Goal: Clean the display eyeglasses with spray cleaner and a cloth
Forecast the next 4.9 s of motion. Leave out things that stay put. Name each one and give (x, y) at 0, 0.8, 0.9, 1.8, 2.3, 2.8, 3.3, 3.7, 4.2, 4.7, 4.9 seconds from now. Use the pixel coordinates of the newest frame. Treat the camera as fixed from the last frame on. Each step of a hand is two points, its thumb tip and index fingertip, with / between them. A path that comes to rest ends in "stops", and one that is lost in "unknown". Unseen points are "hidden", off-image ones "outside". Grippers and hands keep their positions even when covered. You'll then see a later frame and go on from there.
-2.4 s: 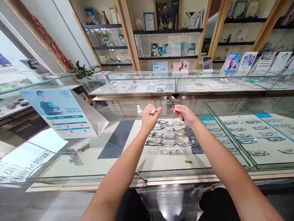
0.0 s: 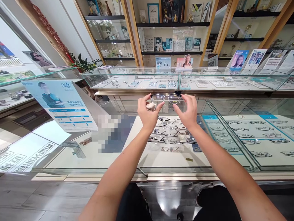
right hand: (175, 105)/(179, 95) (184, 102)/(179, 98) (184, 102)/(180, 97) (174, 105)/(179, 94) stops

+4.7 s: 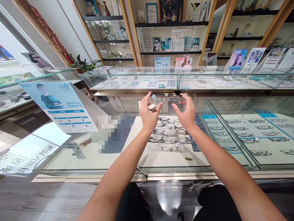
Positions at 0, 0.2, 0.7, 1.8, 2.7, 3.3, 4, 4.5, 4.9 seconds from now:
right hand: (173, 104)/(179, 95) (173, 104)/(179, 95) (172, 104)/(179, 96) (173, 105)/(179, 93) (178, 101)/(179, 96) (182, 100)/(180, 95) (182, 97)/(181, 97) stops

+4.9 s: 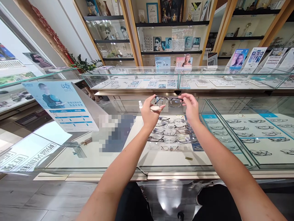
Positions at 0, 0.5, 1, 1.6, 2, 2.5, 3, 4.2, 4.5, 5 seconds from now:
black half-rim eyeglasses: (168, 102) (167, 104) (168, 105) (169, 105) (166, 101) (168, 105) (184, 110) (160, 120) stops
cream cleaning cloth: (155, 108) (160, 111) (161, 111) (160, 110) (161, 109) (164, 109) (183, 108) (130, 126) (120, 139) (119, 141)
left hand: (165, 105)/(155, 96) (170, 109)/(162, 99) (171, 109)/(163, 99) (171, 111)/(163, 99) (172, 106)/(170, 109) (170, 108)/(167, 110) (178, 112)/(178, 112) (140, 120)/(136, 121) (130, 130)/(127, 130) (153, 136)/(153, 137)
right hand: (183, 97)/(181, 96) (174, 104)/(173, 106) (173, 105)/(173, 109) (173, 105)/(173, 107) (171, 105)/(168, 105) (185, 98)/(191, 107) (199, 101)/(204, 105) (203, 98)/(206, 99) (195, 108)/(200, 106) (191, 147)/(192, 146)

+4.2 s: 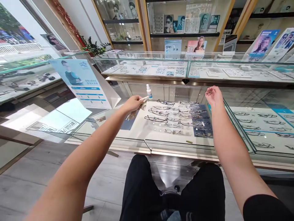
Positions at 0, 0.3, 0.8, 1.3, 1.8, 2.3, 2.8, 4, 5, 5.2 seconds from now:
thin dark-framed eyeglasses: (155, 119) (155, 119) (159, 120) (172, 118) (173, 123) (174, 123) (175, 123) (178, 129) (166, 120) (167, 120)
cream cleaning cloth: (137, 106) (128, 117) stops
left hand: (146, 103)/(142, 104) (137, 112)/(134, 111) (157, 119)/(157, 119) (170, 117)/(166, 118) (173, 125)/(171, 124) (175, 127)/(173, 124) (175, 125)/(174, 124) (179, 130)/(178, 129) (163, 119)/(163, 118) (164, 120)/(164, 119)
right hand: (210, 86)/(214, 88) (200, 94)/(205, 93) (191, 129)/(192, 128) (181, 125)/(181, 127) (171, 131)/(174, 130) (175, 130)/(177, 131) (194, 123)/(198, 122) (179, 127)/(183, 122) (186, 125)/(187, 121) (189, 125)/(191, 119)

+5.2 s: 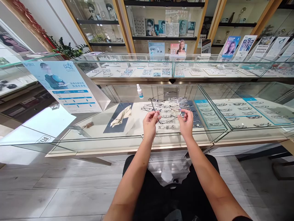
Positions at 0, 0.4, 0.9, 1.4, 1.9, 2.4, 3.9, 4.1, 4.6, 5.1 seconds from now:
thin dark-framed eyeglasses: (159, 112) (165, 113) (170, 113) (173, 114) (171, 115) (173, 78) (171, 84) (170, 84) (172, 85) (173, 85)
small white spray bottle: (140, 92) (140, 92) (140, 92) (138, 91) (137, 91) (152, 86) (162, 93) (160, 92) (137, 90) (137, 92)
left hand: (157, 113)/(157, 113) (167, 119)/(164, 120) (169, 120)/(169, 121) (143, 91)/(136, 87) (141, 90)/(138, 88) (155, 84)/(155, 85) (168, 92)/(163, 99) (167, 90)/(162, 98) (141, 94)/(138, 92) (135, 90)/(126, 87)
right hand: (179, 115)/(181, 111) (165, 124)/(163, 117) (167, 123)/(165, 120) (169, 122)/(164, 116) (169, 123)/(164, 118) (171, 84)/(167, 87) (170, 84)/(169, 90) (171, 84)/(169, 90) (173, 84)/(172, 89) (174, 84)/(173, 88)

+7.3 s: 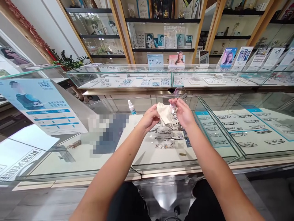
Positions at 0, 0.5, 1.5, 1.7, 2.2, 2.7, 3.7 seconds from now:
cream cleaning cloth: (165, 114) (166, 111) (164, 111) (163, 111) (158, 110) (160, 112) (168, 111)
left hand: (160, 117)/(161, 108) (165, 118)/(164, 104) (166, 113)/(163, 104) (163, 111)/(162, 104) (160, 110)/(161, 98) (155, 110)/(159, 100) (162, 115)/(159, 107)
right hand: (176, 100)/(174, 103) (175, 101)/(173, 103) (173, 102)/(171, 105) (173, 102)/(171, 104) (175, 101)/(174, 103) (176, 101)/(174, 104) (182, 98)/(179, 100)

